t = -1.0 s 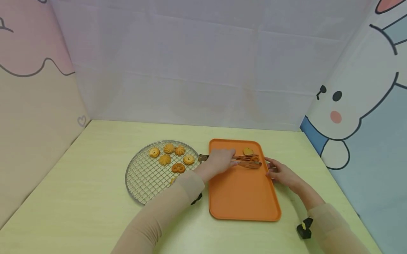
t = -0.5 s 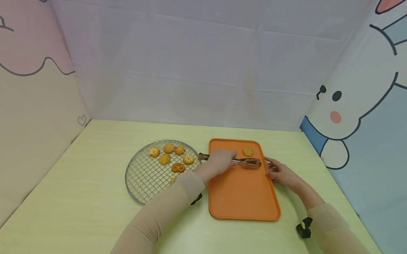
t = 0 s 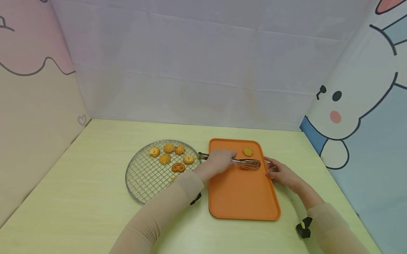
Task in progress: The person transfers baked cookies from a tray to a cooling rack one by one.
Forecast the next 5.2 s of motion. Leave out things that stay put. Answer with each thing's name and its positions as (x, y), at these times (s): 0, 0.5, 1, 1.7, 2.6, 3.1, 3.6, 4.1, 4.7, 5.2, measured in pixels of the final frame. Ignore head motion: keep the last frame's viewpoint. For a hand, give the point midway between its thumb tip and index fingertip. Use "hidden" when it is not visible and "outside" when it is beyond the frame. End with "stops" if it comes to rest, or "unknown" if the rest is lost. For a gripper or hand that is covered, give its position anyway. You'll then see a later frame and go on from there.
metal tongs: (230, 160) (227, 158) (222, 154) (213, 148) (196, 150) (182, 153) (166, 159) (148, 166) (136, 173) (135, 176)
brown pretzel-shaped cookie: (252, 164) (251, 161) (247, 155) hidden hidden hidden hidden hidden hidden hidden
left hand: (234, 163) (232, 161) (226, 158) (219, 151) (202, 153) (190, 155) (174, 160) (156, 167) (144, 173) (144, 176)

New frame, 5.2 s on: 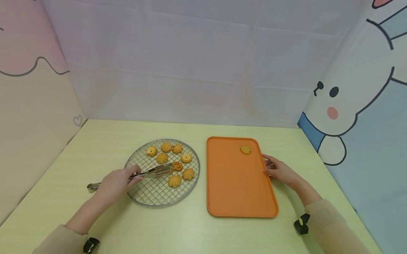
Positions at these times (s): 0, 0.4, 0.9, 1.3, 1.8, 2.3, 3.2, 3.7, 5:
metal tongs: (132, 177) (132, 177) (130, 175) (125, 174) (133, 165) (143, 157) (168, 142) (184, 140) (214, 146)
left hand: (141, 177) (141, 177) (139, 175) (134, 172) (141, 164) (151, 156) (175, 143) (190, 140) (218, 148)

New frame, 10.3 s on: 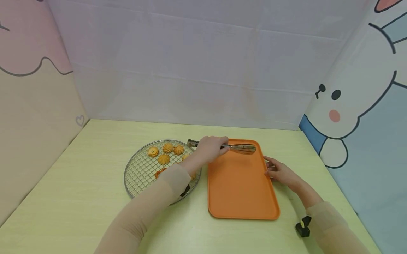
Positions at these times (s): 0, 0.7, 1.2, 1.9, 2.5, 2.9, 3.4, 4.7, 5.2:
metal tongs: (222, 146) (219, 143) (211, 143) (187, 145) (161, 155) (144, 161) (123, 167) (113, 171) (106, 168)
flat round golden cookie: (250, 148) hidden hidden hidden hidden hidden hidden (151, 164) (150, 165)
left hand: (227, 149) (224, 145) (217, 145) (194, 147) (168, 156) (153, 161) (133, 166) (123, 170) (117, 165)

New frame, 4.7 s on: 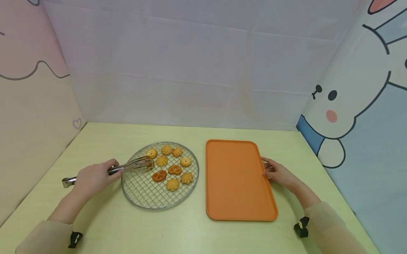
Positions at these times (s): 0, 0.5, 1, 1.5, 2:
metal tongs: (109, 171) (103, 169) (105, 155) (104, 150) (107, 149)
left hand: (120, 170) (114, 165) (112, 150) (110, 146) (111, 147)

